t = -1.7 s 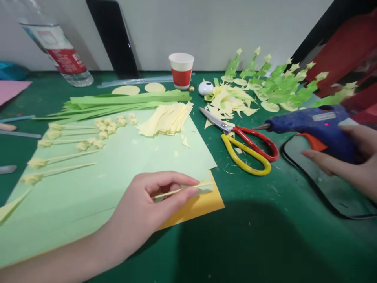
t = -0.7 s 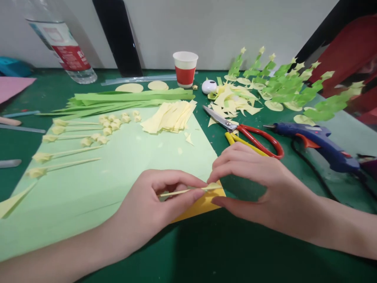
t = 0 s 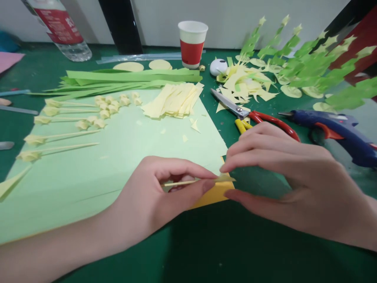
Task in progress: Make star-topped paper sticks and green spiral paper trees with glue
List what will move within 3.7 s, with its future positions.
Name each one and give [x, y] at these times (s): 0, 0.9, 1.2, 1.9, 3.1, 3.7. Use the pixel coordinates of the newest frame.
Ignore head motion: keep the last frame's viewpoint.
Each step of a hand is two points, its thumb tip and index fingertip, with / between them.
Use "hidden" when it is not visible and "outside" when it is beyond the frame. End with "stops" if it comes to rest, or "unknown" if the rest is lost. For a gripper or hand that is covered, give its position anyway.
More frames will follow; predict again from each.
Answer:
thin rolled yellow paper stick: [196, 182] [228, 164] [233, 175] [213, 168] [230, 177] [232, 171]
left hand: [212, 183]/[226, 189] [239, 178]/[262, 194] [239, 187]/[270, 204] [243, 188]/[245, 208] [240, 181]/[232, 200] [235, 175]/[234, 196]
right hand: [226, 185]/[223, 179] [256, 189]/[269, 199] [258, 198]/[272, 207] [232, 197]/[241, 204] [242, 191]/[254, 216] [255, 155]/[244, 179]

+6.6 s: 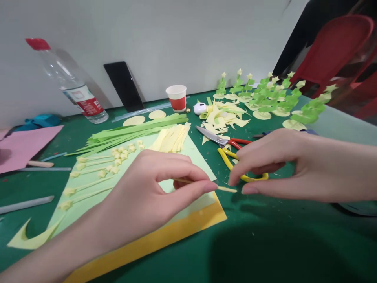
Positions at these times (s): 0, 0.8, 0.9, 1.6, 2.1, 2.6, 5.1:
thin rolled yellow paper stick: [203, 184] [198, 178] [198, 177] [204, 191] [206, 199] [204, 191] [194, 178]
left hand: [214, 182]/[210, 198] [202, 175]/[204, 191] [201, 173]/[205, 189] [208, 184]/[208, 209] [210, 191]/[211, 222] [208, 185]/[204, 210] [204, 174]/[204, 190]
right hand: [239, 181]/[231, 188] [223, 148]/[225, 162] [223, 160]/[220, 170] [228, 200]/[230, 203] unknown

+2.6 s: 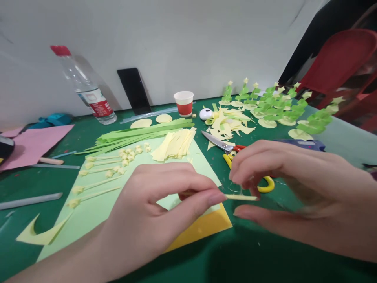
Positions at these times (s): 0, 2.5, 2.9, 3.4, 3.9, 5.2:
thin rolled yellow paper stick: [218, 196] [204, 183] [204, 189] [212, 191] [198, 205] [198, 205]
left hand: [220, 191]/[217, 214] [213, 180]/[213, 195] [214, 187]/[215, 201] [220, 190]/[222, 211] unknown
right hand: [232, 205]/[241, 193] [240, 150]/[243, 149] [224, 182]/[227, 167] unknown

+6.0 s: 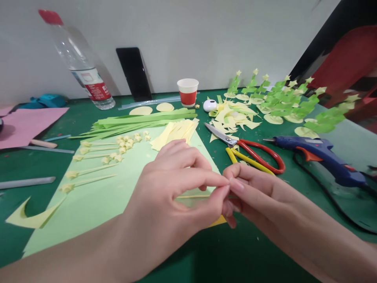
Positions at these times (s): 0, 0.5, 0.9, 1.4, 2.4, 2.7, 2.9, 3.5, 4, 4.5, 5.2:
left hand: [222, 178]/[232, 198] [219, 180]/[226, 206] [217, 180]/[220, 206] [223, 175]/[229, 194] [217, 181]/[223, 206] [219, 175]/[221, 194] [229, 171]/[229, 192] [224, 178]/[230, 196] [224, 179]/[232, 198] [220, 178]/[229, 200] [226, 184]/[218, 211]
right hand: [216, 176]/[229, 204] [217, 178]/[230, 202] [219, 178]/[232, 203] [227, 176]/[249, 210] [220, 180]/[238, 209] [229, 185]/[243, 209] [234, 183]/[245, 208] [233, 184]/[249, 220] [236, 187]/[255, 212] [233, 194]/[253, 221] [232, 192]/[247, 219]

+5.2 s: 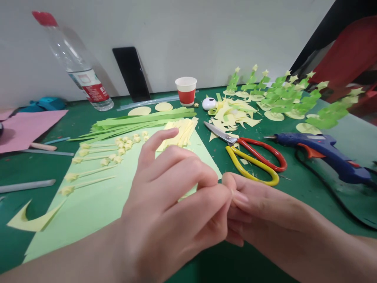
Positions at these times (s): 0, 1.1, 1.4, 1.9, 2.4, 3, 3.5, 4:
left hand: [224, 185]/[217, 212] [221, 184]/[228, 203] [219, 178]/[228, 198] [223, 182]/[220, 206] [218, 178]/[220, 203] [212, 171]/[211, 185] [207, 164]/[204, 182] [199, 160]/[205, 167]
right hand: [230, 193]/[247, 220] [237, 190]/[256, 215] [231, 188]/[250, 216] [220, 187]/[241, 216] [221, 192]/[243, 220] [229, 166]/[233, 202] [236, 180]/[219, 177] [229, 163]/[214, 160]

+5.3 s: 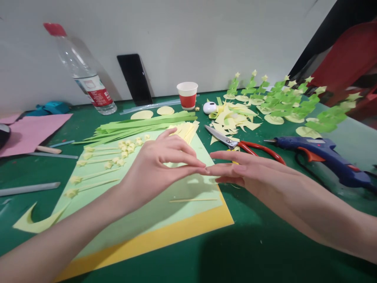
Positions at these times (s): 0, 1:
left hand: [202, 164]/[206, 174] [201, 154]/[207, 159]
right hand: [232, 166]/[212, 172] [230, 167]/[222, 195]

